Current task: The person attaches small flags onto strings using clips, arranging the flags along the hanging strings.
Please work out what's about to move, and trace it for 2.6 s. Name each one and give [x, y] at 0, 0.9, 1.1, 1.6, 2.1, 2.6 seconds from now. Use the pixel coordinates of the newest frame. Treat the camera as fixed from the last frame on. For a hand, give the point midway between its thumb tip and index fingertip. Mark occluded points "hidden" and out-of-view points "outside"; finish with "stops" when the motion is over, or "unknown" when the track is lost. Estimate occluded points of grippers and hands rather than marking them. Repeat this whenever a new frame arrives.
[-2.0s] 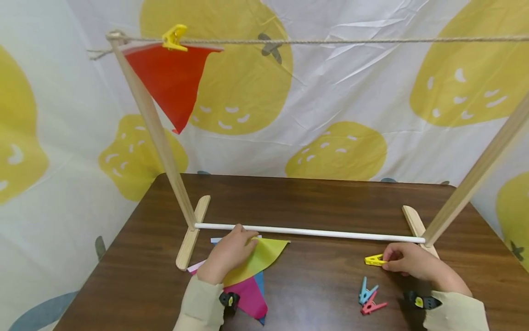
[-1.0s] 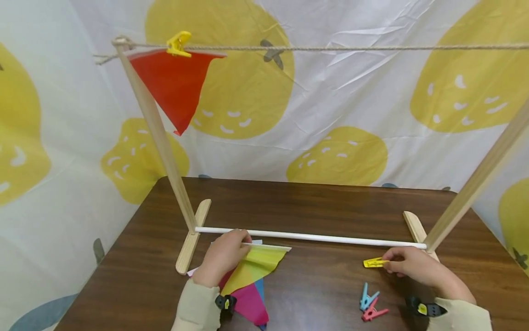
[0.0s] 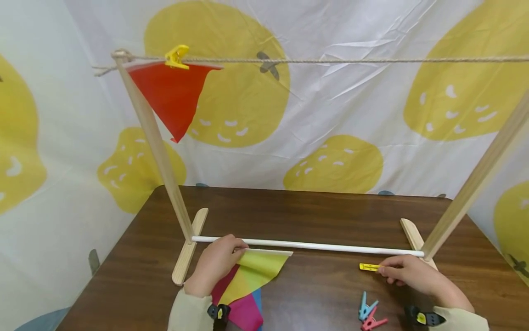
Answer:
yellow triangular flag: [256, 269] [256, 267] [256, 265] [247, 264] [251, 256] [254, 253]
yellow clothespin: [370, 268] [367, 259] [361, 257] [355, 249] [349, 241] [347, 240]
left hand: [251, 246] [249, 241] [249, 239] [247, 236] [247, 230] [247, 231]
right hand: [374, 265] [370, 256] [365, 254] [359, 248] [354, 242] [350, 239]

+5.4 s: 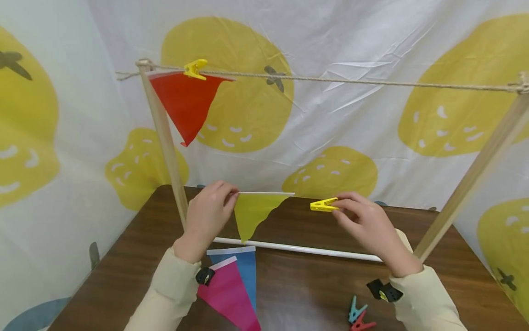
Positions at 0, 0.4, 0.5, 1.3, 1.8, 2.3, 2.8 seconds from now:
yellow triangular flag: [255, 208] [258, 189] [258, 187] [251, 168] [251, 154] [251, 140] [257, 124]
yellow clothespin: [324, 205] [320, 196] [319, 195] [312, 170] [307, 154] [308, 142] [299, 117]
left hand: [243, 192] [242, 181] [241, 178] [241, 154] [239, 139] [239, 124] [240, 107]
right hand: [332, 208] [328, 202] [327, 200] [322, 178] [318, 164] [319, 152] [310, 131]

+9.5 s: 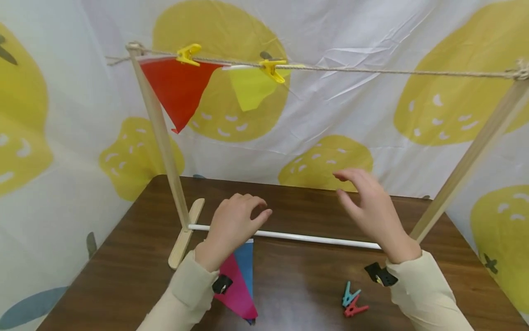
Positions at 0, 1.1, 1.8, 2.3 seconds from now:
left hand: [270, 207] [237, 204] [237, 207] [226, 211]
right hand: [335, 181] [351, 216] [358, 224] [355, 229]

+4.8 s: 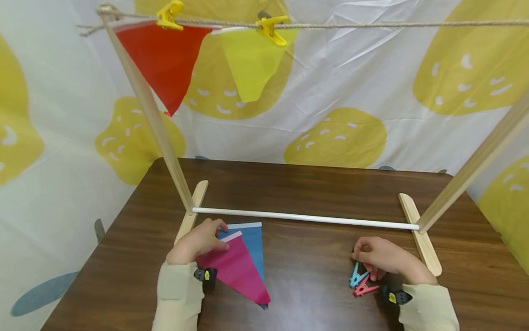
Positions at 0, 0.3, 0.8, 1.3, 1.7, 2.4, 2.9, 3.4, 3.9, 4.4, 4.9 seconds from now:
magenta triangular flag: [234, 265] [234, 265] [233, 261] [230, 260] [230, 260] [231, 260] [231, 259] [233, 260] [225, 260] [233, 252] [229, 252]
light blue clothespin: [356, 277] [356, 277] [356, 277] [356, 267] [359, 262] [359, 253] [360, 243] [356, 239] [355, 240] stops
blue triangular flag: [252, 244] [252, 244] [252, 244] [252, 244] [253, 243] [253, 242] [256, 242] [266, 251] stops
coral red clothespin: [363, 289] [363, 289] [364, 286] [365, 278] stops
left hand: [234, 234] [235, 234] [232, 231] [230, 230] [227, 233] [226, 231] [223, 233] [220, 235] [229, 223] [233, 220] [230, 217]
right hand: [351, 251] [347, 252] [345, 255] [346, 245] [346, 242] [353, 237] [354, 230] [355, 230] [356, 232] [358, 234] [358, 236]

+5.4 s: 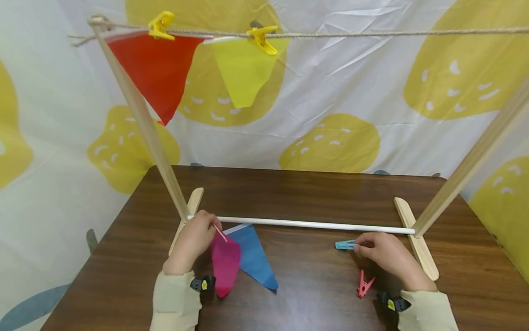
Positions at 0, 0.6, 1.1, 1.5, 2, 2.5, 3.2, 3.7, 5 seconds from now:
magenta triangular flag: [225, 258] [230, 250] [224, 249] [222, 253] [230, 246] [235, 242] [236, 237] [240, 237] [241, 235]
light blue clothespin: [345, 245] [345, 245] [345, 245] [345, 245] [344, 245] [343, 241] [344, 234] [345, 235] [345, 229]
left hand: [223, 224] [223, 219] [222, 220] [224, 223] [223, 219] [226, 218] [224, 217] [224, 216] [228, 212]
right hand: [351, 242] [351, 242] [351, 243] [350, 244] [350, 244] [349, 241] [351, 233] [352, 233] [353, 228]

